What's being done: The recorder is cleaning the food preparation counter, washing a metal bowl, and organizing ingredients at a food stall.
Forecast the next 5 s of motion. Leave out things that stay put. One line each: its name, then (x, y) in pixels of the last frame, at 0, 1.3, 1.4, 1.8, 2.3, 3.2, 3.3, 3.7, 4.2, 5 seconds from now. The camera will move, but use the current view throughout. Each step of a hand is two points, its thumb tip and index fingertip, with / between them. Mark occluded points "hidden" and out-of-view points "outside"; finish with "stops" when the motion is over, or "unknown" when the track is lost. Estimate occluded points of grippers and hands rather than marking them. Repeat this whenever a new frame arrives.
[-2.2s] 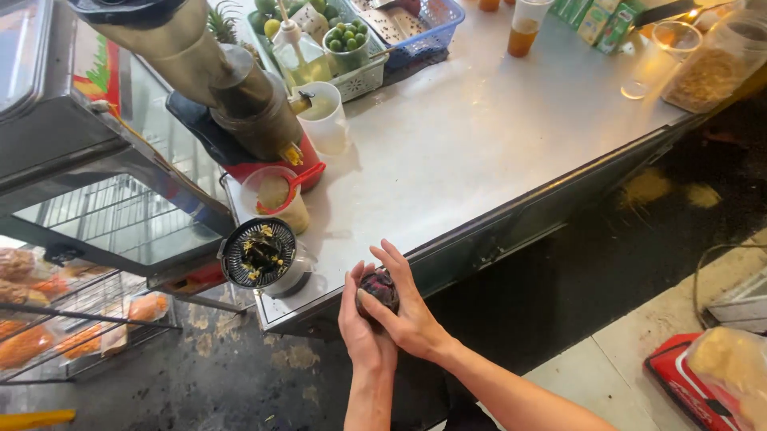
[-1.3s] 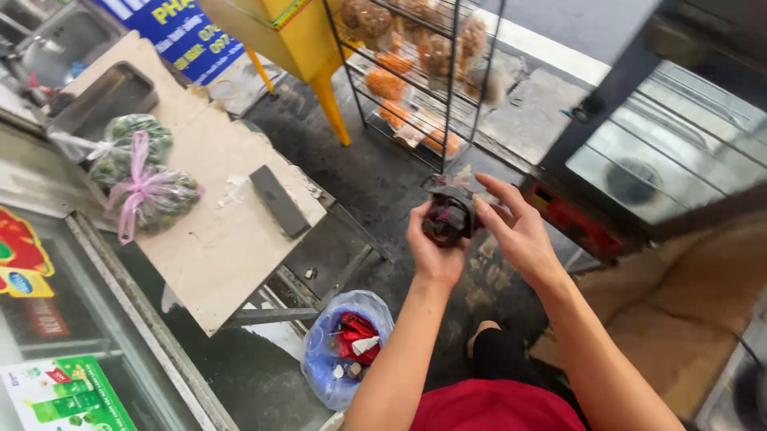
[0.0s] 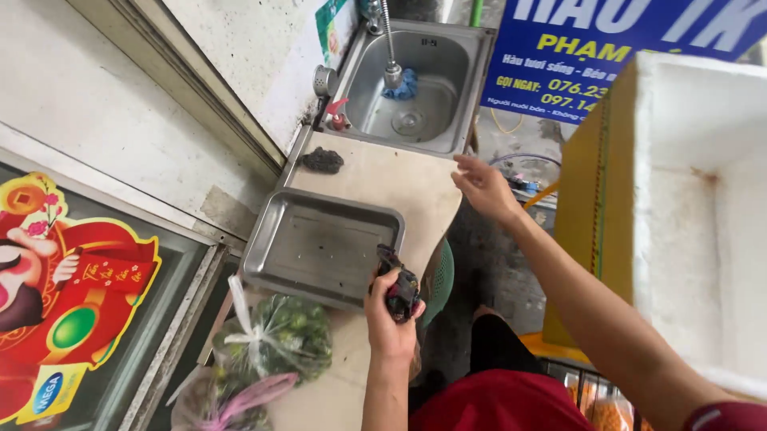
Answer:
dark patterned rag: (399, 289) (387, 158) (390, 166) (393, 190) (375, 167) (383, 177) stops
blue cloth: (403, 85) (426, 84) (428, 94) (366, 107) (329, 133) stops
rectangular metal tray: (321, 249) (321, 249) (321, 249) (321, 249) (321, 249) (396, 204) (408, 172) (433, 74) (401, 28) (417, 35)
flexible faucet hose with spray head: (392, 72) (392, 72) (392, 72) (392, 72) (392, 72) (398, 73) (406, 72) (443, 37) (416, 65) (410, 86)
round metal drain stopper: (409, 121) (409, 121) (409, 121) (409, 121) (409, 121) (409, 121) (409, 121) (409, 121) (409, 121) (413, 106)
left hand: (392, 273)/(393, 272) (378, 154)/(374, 157) (379, 164)/(375, 167) (384, 181)/(379, 186) (382, 170)/(366, 175) (453, 245)/(447, 280) (463, 214)/(443, 250) (446, 100)/(409, 112) (429, 63)/(421, 24) (451, 79)/(430, 48)
right hand: (454, 178)/(456, 158) (411, 77)/(414, 83) (408, 76)/(416, 91) (354, 111)/(367, 110) (368, 154)/(353, 152) (391, 64)/(387, 68) (397, 61)/(400, 67) (437, 36)/(436, 41) (422, 57)/(403, 62) (417, 117)/(405, 114)

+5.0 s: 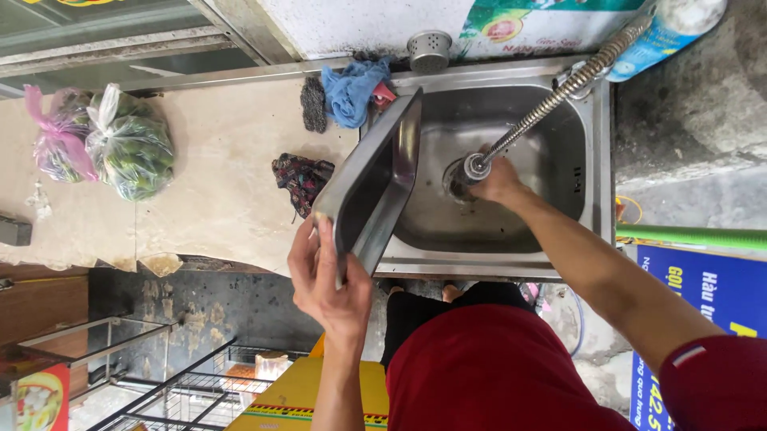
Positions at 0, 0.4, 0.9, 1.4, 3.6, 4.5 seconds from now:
dark patterned rag: (301, 180) (301, 180) (301, 180) (301, 180) (301, 180) (430, 166)
rectangular metal tray: (374, 186) (389, 199) (444, 187) (467, 180) hidden hidden
flexible faucet hose with spray head: (476, 166) (476, 166) (476, 166) (453, 145) hidden (501, 180)
round metal drain stopper: (459, 181) (492, 52) stops
left hand: (336, 252)/(325, 218) (350, 239)/(324, 197) (388, 202)/(369, 179) (414, 159)/(402, 163) (342, 244)/(337, 235) (420, 168)/(410, 157)
right hand: (465, 187)/(468, 169) (504, 89)/(516, 72) (538, 111)/(562, 50) (448, 169)/(445, 149) unknown

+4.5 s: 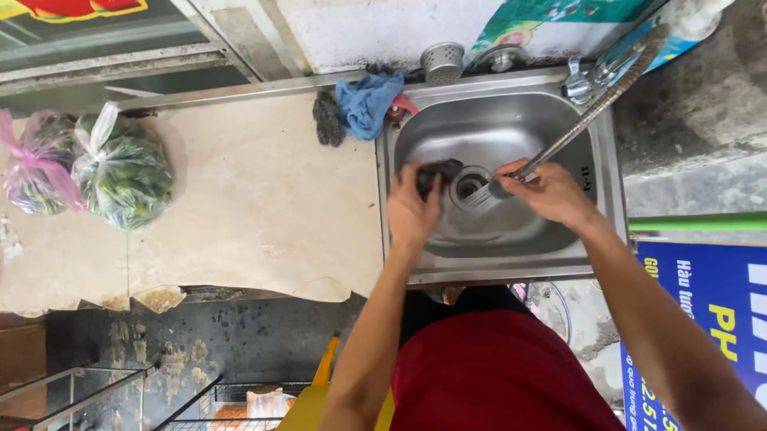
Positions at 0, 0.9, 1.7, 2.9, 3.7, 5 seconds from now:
dark patterned rag: (436, 176) (484, 191) (447, 190) (443, 178) (424, 172) (474, 212)
round metal drain stopper: (502, 59) (522, 63) hidden hidden hidden hidden
left hand: (429, 178)/(417, 168) (471, 175)/(484, 171) (426, 178)/(414, 162) (364, 205)/(338, 195) (365, 204)/(339, 193) (451, 189)/(443, 182)
right hand: (503, 184)/(498, 175) (517, 80)/(525, 69) (476, 194)/(467, 179) (434, 199)/(420, 187) (424, 208)/(414, 189) (473, 180)/(465, 190)

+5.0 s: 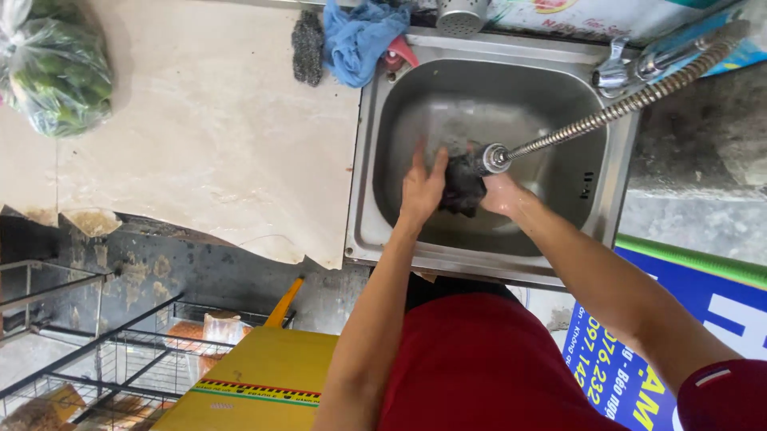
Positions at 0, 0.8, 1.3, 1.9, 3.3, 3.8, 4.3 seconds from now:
dark patterned rag: (461, 186) (481, 90) (455, 145) (464, 130) (468, 204) (491, 199) (456, 211)
chrome tap handle: (612, 69) (612, 69) (612, 69) (612, 69) (612, 69) (612, 69) (622, 52)
left hand: (441, 156)/(435, 146) (444, 63)/(451, 66) (435, 217)/(435, 204) (437, 116)/(433, 111) (461, 215)/(452, 207) (522, 202)/(531, 179) (493, 186)/(494, 170)
right hand: (470, 150)/(458, 159) (549, 84)/(542, 84) (484, 205)/(464, 188) (478, 113)/(476, 103) (496, 218)/(489, 208) (552, 228)/(561, 199) (593, 74)/(614, 32)

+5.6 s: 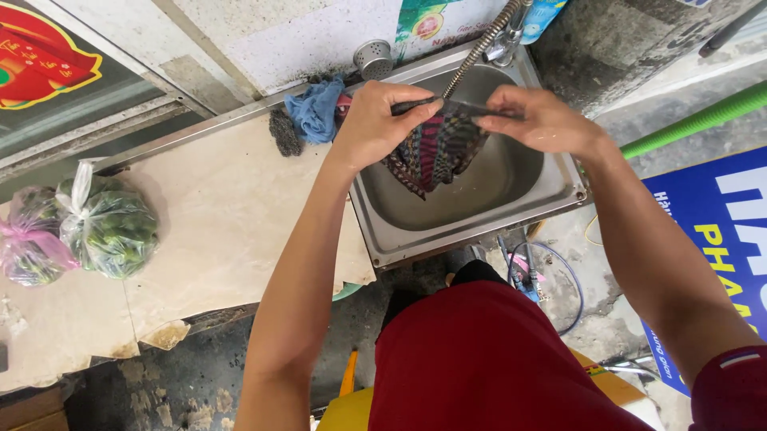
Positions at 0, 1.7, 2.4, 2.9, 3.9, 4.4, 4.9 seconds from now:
dark patterned rag: (431, 144) (478, 143) (499, 144) (541, 113) (486, 141) (492, 127) (114, 246)
left hand: (436, 106)/(436, 97) (437, 131)/(512, 150) (486, 143)/(473, 132) (547, 104)/(548, 139) (476, 135)/(476, 110) (505, 149)/(486, 167) (137, 276)/(134, 258)
right hand: (480, 129)/(487, 122) (500, 130)/(476, 103) (498, 132)/(485, 154) (510, 100)/(527, 66) (485, 163)/(508, 156) (504, 166)/(513, 165) (325, 217)/(333, 210)

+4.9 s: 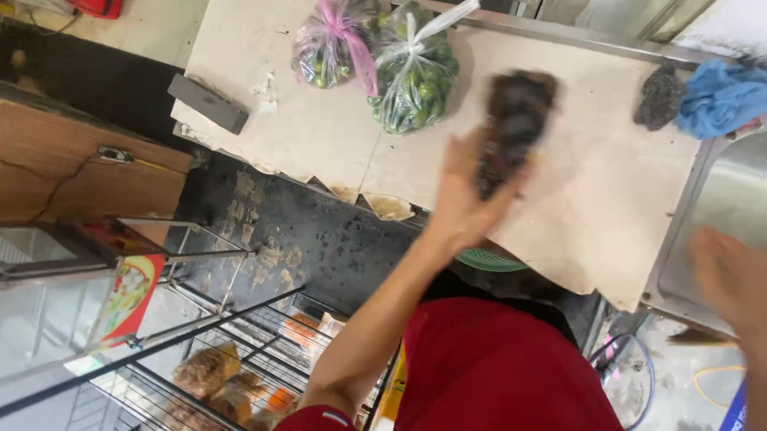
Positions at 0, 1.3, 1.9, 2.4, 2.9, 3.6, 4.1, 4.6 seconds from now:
dark patterned rag: (515, 126) (350, 86) (403, 99) (505, 127) (738, 173) outside (744, 176) (339, 115)
left hand: (529, 175)/(503, 146) (381, 116)/(379, 99) (425, 139)/(421, 132) (516, 166)/(506, 163) (764, 217)/(715, 213) outside/(752, 234) outside/(712, 225) (370, 128)/(364, 122)
right hand: (647, 225)/(654, 222) (730, 230)/(751, 229) (472, 166)/(491, 130) outside (723, 244)/(723, 226) outside outside unknown

